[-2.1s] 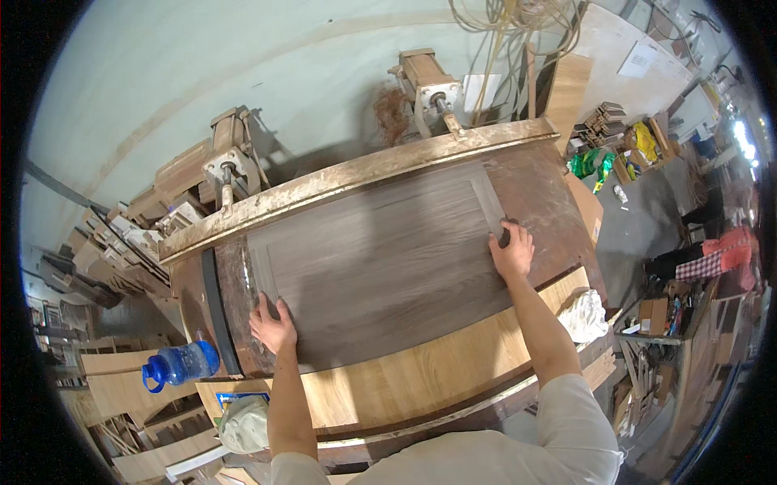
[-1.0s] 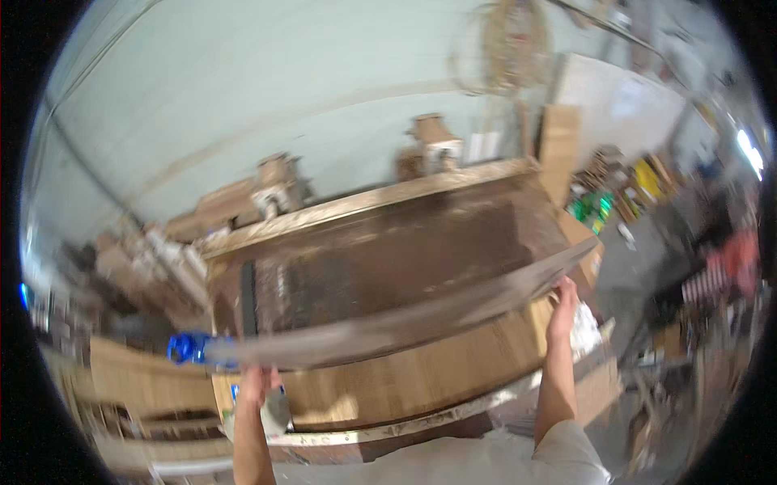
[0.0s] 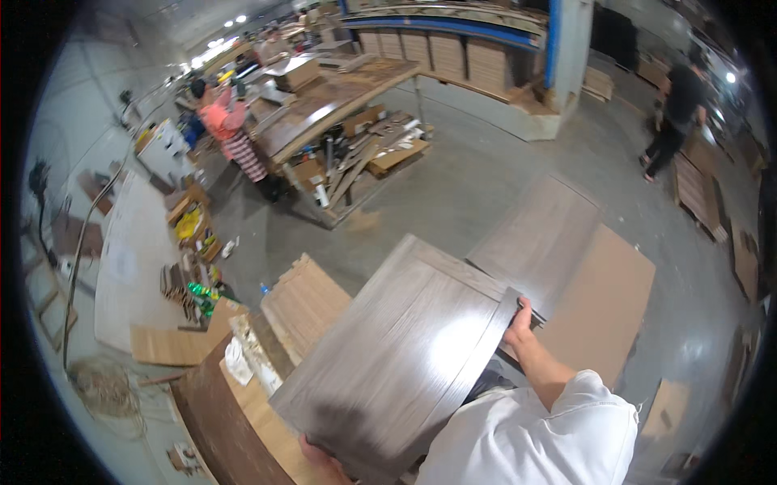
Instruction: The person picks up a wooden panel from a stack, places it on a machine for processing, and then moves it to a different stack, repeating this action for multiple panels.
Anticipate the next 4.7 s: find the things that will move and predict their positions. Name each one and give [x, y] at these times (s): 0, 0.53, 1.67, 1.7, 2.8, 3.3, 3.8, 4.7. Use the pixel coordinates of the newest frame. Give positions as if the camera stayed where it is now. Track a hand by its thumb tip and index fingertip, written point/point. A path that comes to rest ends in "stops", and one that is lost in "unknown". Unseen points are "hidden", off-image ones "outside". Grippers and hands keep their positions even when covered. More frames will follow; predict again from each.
grey wood-grain door panel: [395, 352] [489, 271] [538, 234] [538, 234] [538, 234] [538, 234] hidden hidden
grey wood-grain door panel: hidden hidden hidden hidden [354, 260] [303, 217] [193, 377] outside
left hand: [302, 433]/[310, 423] [391, 310]/[393, 315] [395, 356]/[398, 360] [390, 363]/[394, 366] [391, 400]/[400, 403] [340, 360]/[343, 358] outside/[216, 481] outside
right hand: [519, 295]/[495, 294] [560, 276]/[548, 283] [474, 311]/[475, 306] [462, 314]/[463, 309] [366, 260]/[372, 257] [376, 236]/[371, 224] [320, 264]/[316, 251] [234, 425]/[228, 420]

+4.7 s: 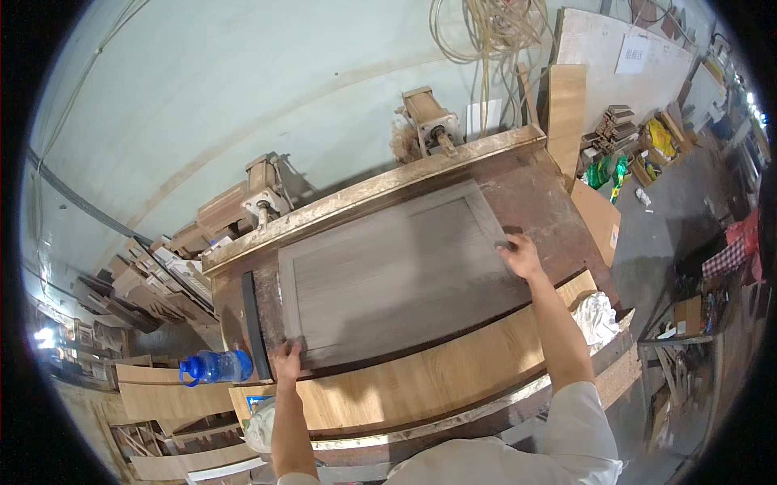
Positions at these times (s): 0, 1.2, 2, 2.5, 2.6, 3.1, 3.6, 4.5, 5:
grey wood-grain door panel: [391, 276] [384, 275] [384, 271] [383, 272] [382, 274] [381, 269] [377, 268] [350, 281] [422, 431]
left hand: [301, 344]/[289, 339] [306, 321]/[292, 313] [305, 322]/[292, 315] [305, 322]/[291, 315] [305, 323]/[292, 315] [305, 322]/[291, 314] [305, 322]/[291, 314] [249, 309]/[253, 307] [281, 370]/[290, 371]
right hand: [500, 251]/[504, 235] [492, 253]/[501, 238] [487, 248]/[498, 232] [489, 247]/[498, 230] [490, 247]/[498, 230] [489, 247]/[498, 231] [490, 247]/[498, 231] [527, 221]/[523, 214] [600, 332]/[580, 310]

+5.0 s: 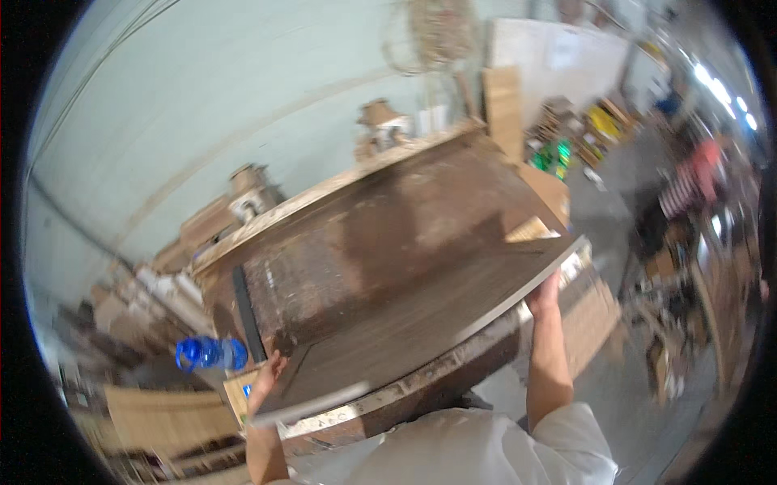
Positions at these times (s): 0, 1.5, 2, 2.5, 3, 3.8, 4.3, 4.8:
grey wood-grain door panel: [419, 333] outside outside outside outside outside hidden hidden
grey wood-grain door panel: hidden hidden hidden hidden hidden hidden [591, 346] [602, 371]
left hand: [276, 349]/[284, 352] [576, 437]/[566, 436] [543, 480]/[537, 469] [514, 439]/[503, 440] [512, 421]/[506, 421] [501, 298]/[489, 278] [496, 307]/[489, 287] [512, 301]/[495, 283]
right hand: [557, 253]/[535, 243] outside outside outside outside [581, 402]/[578, 402] [586, 356]/[583, 357] [616, 374]/[613, 384]

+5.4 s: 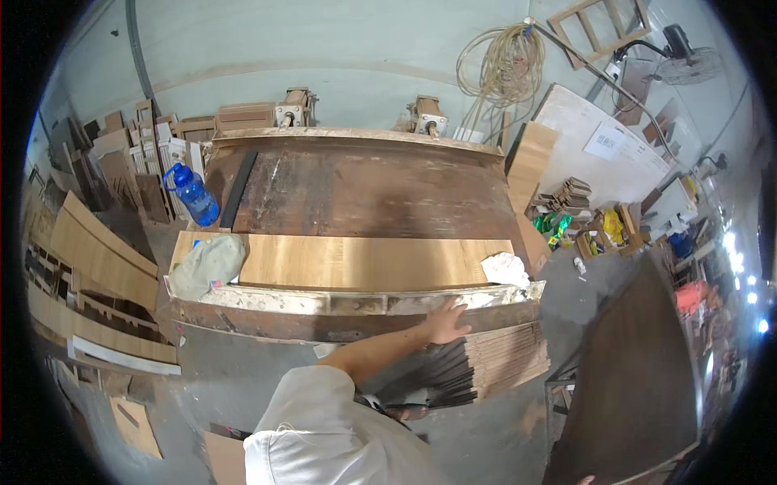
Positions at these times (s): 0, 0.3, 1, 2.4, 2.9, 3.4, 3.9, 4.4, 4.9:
grey wood-grain door panel: [631, 382] [599, 273] [351, 226] [365, 194] [369, 193] [368, 195] [367, 194] [365, 199] [390, 187]
left hand: [462, 327]/[461, 300] [432, 224]/[465, 239] [237, 226]/[233, 232] [284, 198]/[272, 187] [284, 195]/[275, 185] [284, 196]/[274, 186] [284, 196]/[274, 186] [277, 197]/[266, 193] [275, 178]/[281, 184]
right hand: [590, 476]/[577, 481] [594, 453]/[592, 437] [459, 248]/[461, 242] [439, 204]/[450, 198] [441, 201]/[450, 196] [440, 202]/[450, 197] [441, 202]/[451, 196] [438, 204]/[453, 203] [477, 199]/[477, 203]

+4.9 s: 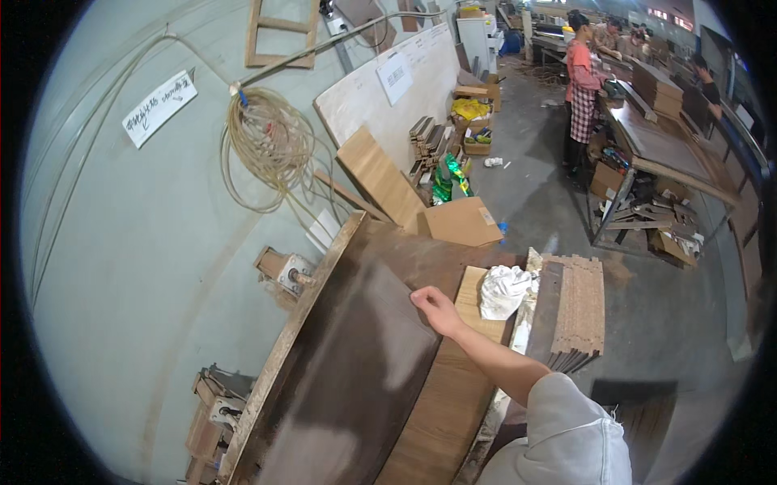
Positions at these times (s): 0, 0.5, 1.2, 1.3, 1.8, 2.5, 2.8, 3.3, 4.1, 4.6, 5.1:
grey wood-grain door panel: [352, 382] [487, 435] [615, 435] [626, 433] [666, 427] [686, 425] [688, 424] [695, 423] [704, 413] stops
grey wood-grain door panel: hidden hidden hidden hidden hidden hidden hidden hidden hidden [597, 307] [625, 317]
left hand: [295, 471]/[303, 467] [335, 481]/[341, 474] [514, 420]/[512, 412] [547, 410]/[544, 404] [628, 401]/[620, 399] [644, 423]/[638, 423] [604, 441]/[598, 443] [588, 406]/[583, 403] [488, 367]/[472, 368] [491, 373]/[474, 367] [492, 361]/[472, 360]
right hand: [411, 300]/[413, 296] [567, 335]/[541, 335] [673, 456]/[665, 444] [666, 465]/[659, 455] [666, 465]/[662, 467] [656, 468]/[658, 473] [650, 467]/[643, 476] [667, 450]/[676, 451] [600, 323]/[600, 323] [599, 318]/[597, 323] [634, 326]/[637, 335]

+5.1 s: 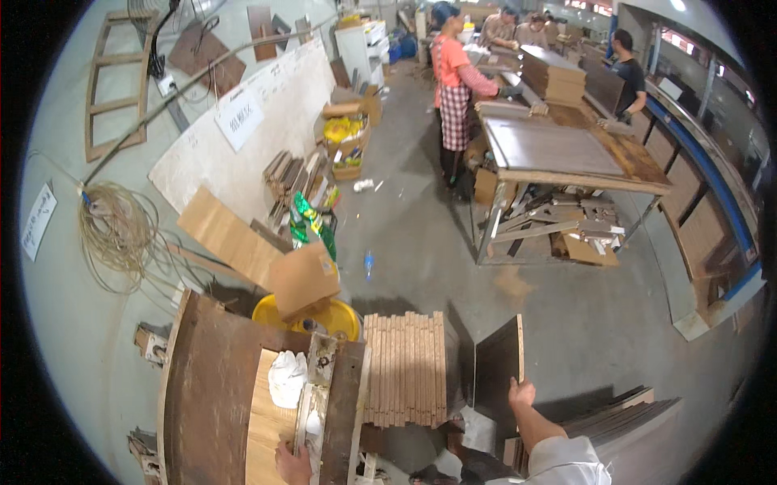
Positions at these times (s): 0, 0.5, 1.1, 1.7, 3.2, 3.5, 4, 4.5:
grey wood-grain door panel: [500, 367] [563, 372] [397, 430] outside [218, 460] stops
left hand: [301, 441]/[288, 436] [320, 442]/[302, 432] [242, 464]/[271, 437] outside outside stops
right hand: [512, 378]/[519, 385] [588, 413]/[586, 411] [593, 473]/[579, 458] [363, 427]/[360, 402] [224, 394]/[217, 377] stops

